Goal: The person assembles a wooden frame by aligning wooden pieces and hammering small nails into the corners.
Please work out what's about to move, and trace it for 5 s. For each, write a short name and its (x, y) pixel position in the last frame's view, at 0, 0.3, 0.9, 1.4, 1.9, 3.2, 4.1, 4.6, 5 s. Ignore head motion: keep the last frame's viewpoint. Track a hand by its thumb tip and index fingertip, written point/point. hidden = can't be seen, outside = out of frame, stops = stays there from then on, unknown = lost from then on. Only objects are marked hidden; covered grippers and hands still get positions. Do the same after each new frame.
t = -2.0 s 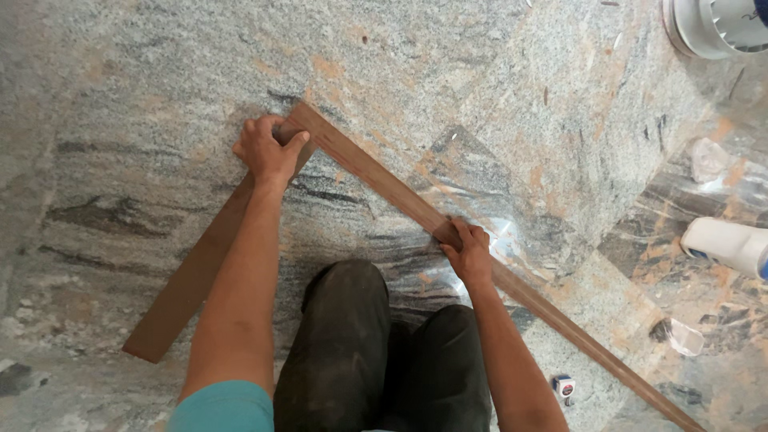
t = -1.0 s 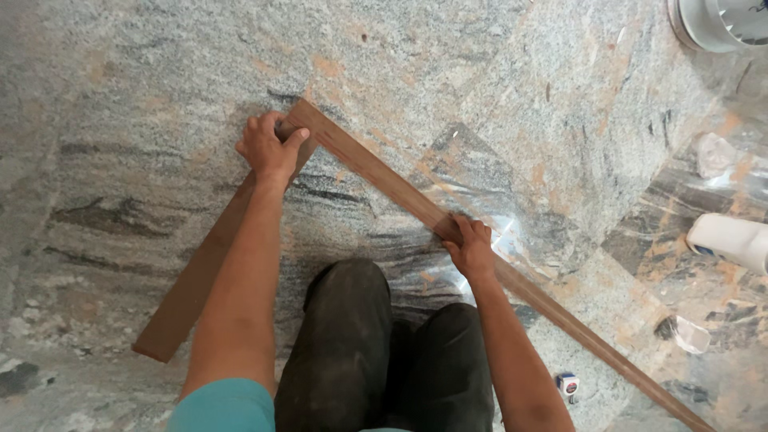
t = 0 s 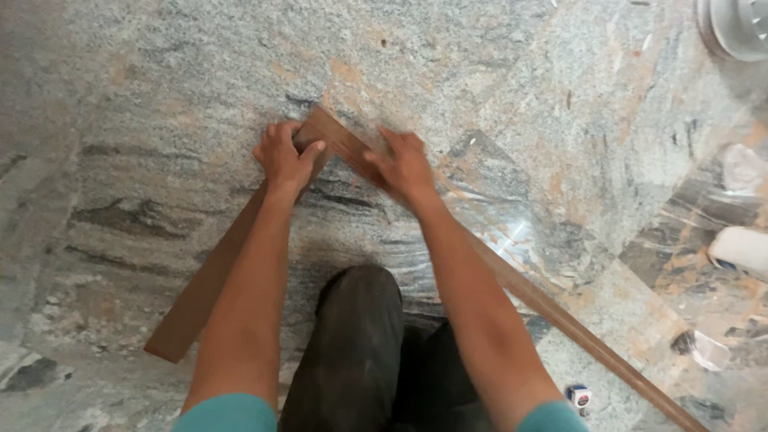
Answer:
short wide wooden plank: (233, 247) (226, 240) (228, 237) (229, 234) (231, 232) (230, 237) (226, 237) stops
long narrow wooden strip: (526, 292) (517, 288) (514, 279) (521, 285) (521, 282) (525, 285) (559, 263) stops
ball-peen hammer with wooden handle: hidden hidden hidden hidden hidden hidden (482, 355) (531, 384) outside
small metal nail: hidden hidden hidden hidden hidden hidden hidden (280, 208) (266, 269)
left hand: (321, 144)/(298, 126) (320, 140)/(296, 122) (317, 139)/(294, 123) (318, 138)/(294, 122) (321, 137)/(297, 121) (318, 140)/(296, 123) (252, 216)/(230, 208) (282, 213)/(273, 205) (278, 280)/(280, 265)
right hand: (370, 160)/(384, 131) (337, 138)/(340, 116) (333, 137)/(334, 115) (335, 139)/(336, 115) (335, 136)/(337, 111) (334, 141)/(336, 117) (481, 338)/(505, 323) (515, 357)/(527, 355) (526, 407)/(536, 407)

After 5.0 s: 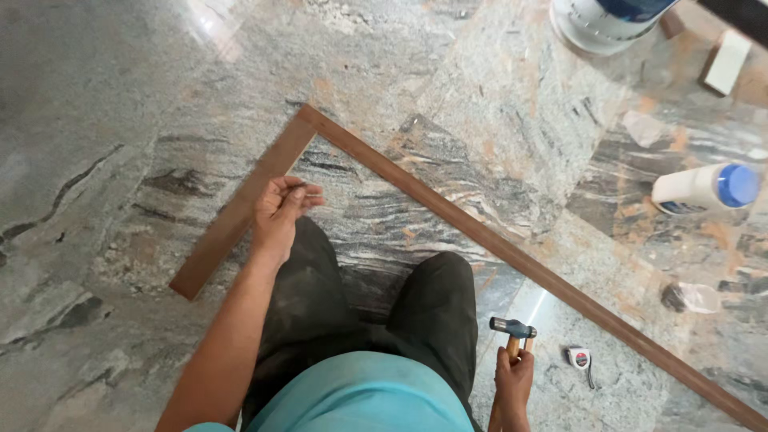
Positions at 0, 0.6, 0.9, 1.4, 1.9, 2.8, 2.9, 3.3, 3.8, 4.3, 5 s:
short wide wooden plank: (242, 206) (242, 206) (242, 206) (242, 206) (272, 163) stops
ball-peen hammer with wooden handle: (510, 362) (485, 328) (490, 301) (503, 240) (432, 164) (372, 79) (371, 79) (367, 83) (367, 85) (396, 100) (397, 132)
small metal nail: (293, 186) (330, 169) (317, 130) (330, 103) (336, 97) (337, 92) (337, 92) (335, 94) (335, 95) (333, 89) hidden
left hand: (300, 192)/(300, 185) (328, 169)/(326, 161) (316, 133)/(317, 128) (329, 106)/(325, 105) (338, 97)/(334, 97) (337, 93)/(332, 93) (336, 95)/(332, 94) (335, 96)/(331, 95) (333, 92)/(330, 93) (349, 101)/(312, 75) (350, 107)/(306, 73)
right hand: (502, 346)/(512, 349) (475, 318)/(494, 316) (480, 297)/(498, 292) (497, 245)/(498, 236) (427, 179)/(427, 174) (379, 110)/(377, 78) (378, 109)/(375, 77) (373, 113)/(369, 81) (376, 114)/(372, 83) (397, 123)/(404, 99) (395, 149)/(404, 130)

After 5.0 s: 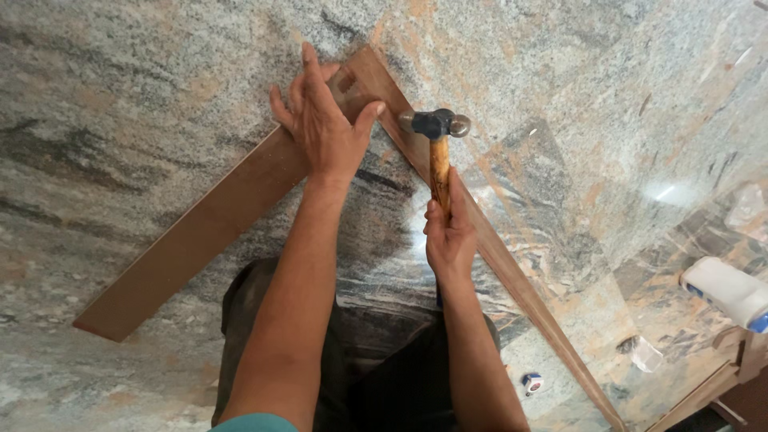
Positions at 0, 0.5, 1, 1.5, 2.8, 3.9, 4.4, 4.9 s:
short wide wooden plank: (235, 202) (237, 196) (235, 195) (234, 196) (222, 189) (218, 184) (231, 184) (243, 193)
ball-peen hammer with wooden handle: (440, 192) (447, 157) (455, 126) (447, 122) (431, 163) (453, 166) (461, 169) (471, 204)
left hand: (380, 102)/(306, 50) (383, 101)/(312, 49) (388, 104)/(319, 47) (384, 105)/(320, 48) (392, 102)/(335, 41) (402, 94)/(346, 33) (406, 98)/(349, 39) (404, 124)/(370, 38)
right hand: (431, 202)/(455, 169) (440, 172)/(463, 133) (452, 124)/(458, 87) (443, 123)/(451, 85) (428, 182)/(430, 149) (439, 190)/(454, 159) (454, 187)/(474, 157) (465, 229)/(494, 199)

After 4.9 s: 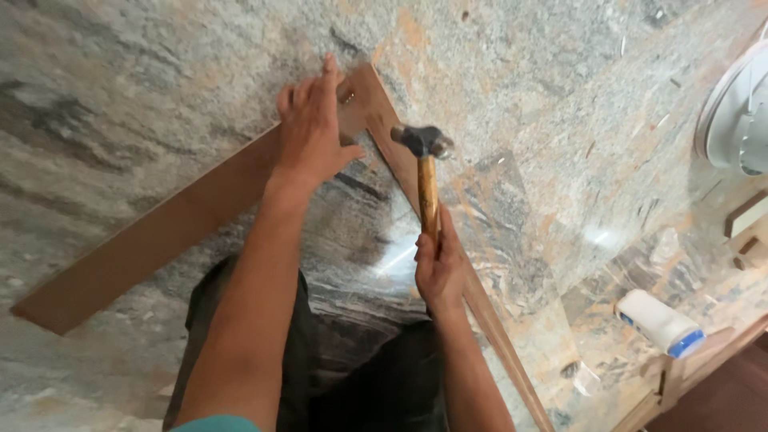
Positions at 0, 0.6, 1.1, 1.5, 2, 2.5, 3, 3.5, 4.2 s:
short wide wooden plank: (198, 208) (209, 203) (203, 200) (205, 203) (229, 225) (217, 205) (224, 203) (226, 211) (222, 206)
ball-peen hammer with wooden handle: (428, 210) (421, 178) (395, 157) (415, 160) (451, 214) (423, 189) (427, 187) (412, 175) (420, 178)
left hand: (363, 137)/(331, 55) (365, 132)/(346, 57) (366, 132)/(343, 57) (368, 123)/(342, 50) (311, 147)/(361, 51) (313, 135)/(377, 58) (314, 143)/(382, 71) (315, 147)/(382, 83) (314, 143)/(382, 74)
right hand: (424, 234)/(448, 204) (418, 209)/(437, 181) (400, 188)/(416, 152) (402, 193)/(426, 162) (445, 247)/(465, 218) (419, 212)/(426, 183) (416, 203)/(414, 168) (417, 208)/(426, 181) (427, 224)/(436, 190)

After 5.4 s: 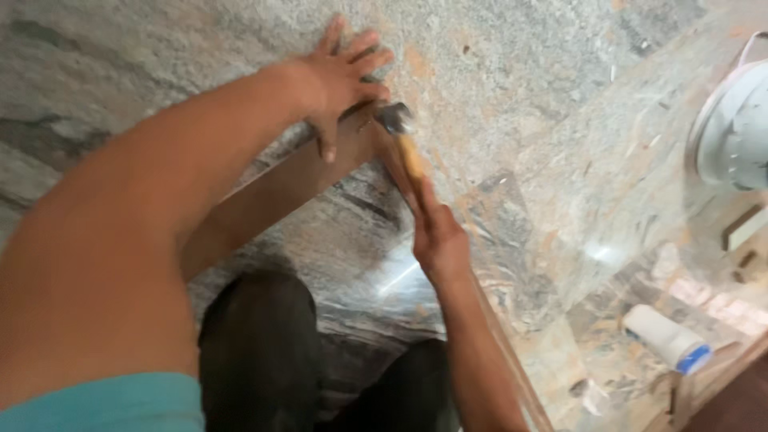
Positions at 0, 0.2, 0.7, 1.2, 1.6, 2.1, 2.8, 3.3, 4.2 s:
short wide wooden plank: (234, 224) (225, 214) (221, 211) (210, 219) (165, 243) (186, 245) (183, 236) (180, 239) (210, 243)
long narrow wooden strip: (490, 319) (490, 319) (490, 319) (490, 319) (490, 319) (490, 319) (490, 319) (514, 272) (497, 247)
ball-peen hammer with wooden handle: (416, 175) (487, 232) (410, 176) (383, 184) (406, 261) (411, 245) (425, 241) (410, 263) (313, 246)
left hand: (318, 143)/(384, 81) (319, 144)/(385, 74) (317, 140)/(384, 67) (308, 135)/(370, 62) (326, 159)/(308, 101) (316, 157)/(278, 119) (324, 134)/(302, 75) (319, 137)/(292, 59) (294, 98)/(309, 72)
right hand: (423, 204)/(435, 172) (441, 218)/(445, 191) (401, 205)/(408, 174) (387, 219)/(402, 185) (397, 282)/(416, 255) (400, 256)/(426, 232) (408, 248)/(435, 224) (403, 275)/(409, 255) (311, 251)/(338, 223)

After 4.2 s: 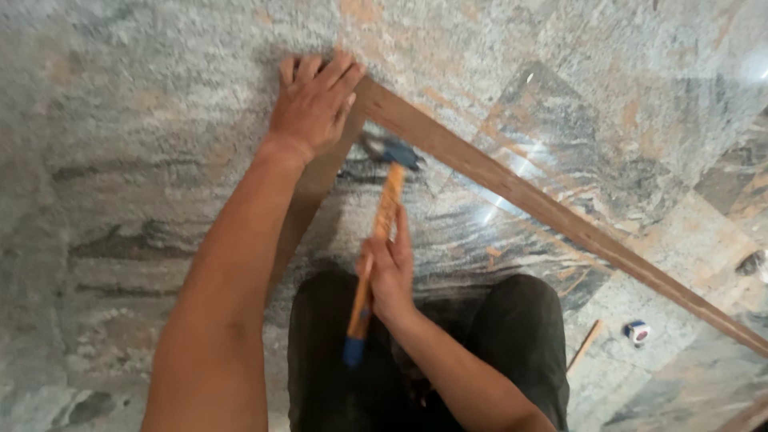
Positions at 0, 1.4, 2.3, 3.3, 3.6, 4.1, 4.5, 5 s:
short wide wooden plank: (288, 238) (249, 234) (262, 232) hidden hidden hidden (275, 270) (275, 270)
long narrow wooden strip: (588, 235) (571, 285) stops
ball-peen hammer with wooden handle: (382, 234) (480, 88) (521, 122) (499, 188) stops
small clear plastic bag of nails: (756, 264) (756, 264) (756, 264) (756, 264) (731, 292) (623, 214) (567, 195) (598, 192)
left hand: (349, 97)/(361, 69) (366, 138)/(331, 86) (362, 137)/(324, 92) (413, 276)/(379, 256) (422, 275)/(388, 257) (434, 266)/(399, 248) (441, 264)/(407, 243) (456, 256)/(421, 229)
right hand: (375, 242)/(404, 212) (474, 100)/(463, 57) (516, 141)/(534, 117) (638, 302)/(659, 307) (688, 286)/(696, 298) (574, 251)/(591, 233) (567, 211)/(564, 203) (588, 206)/(591, 196)

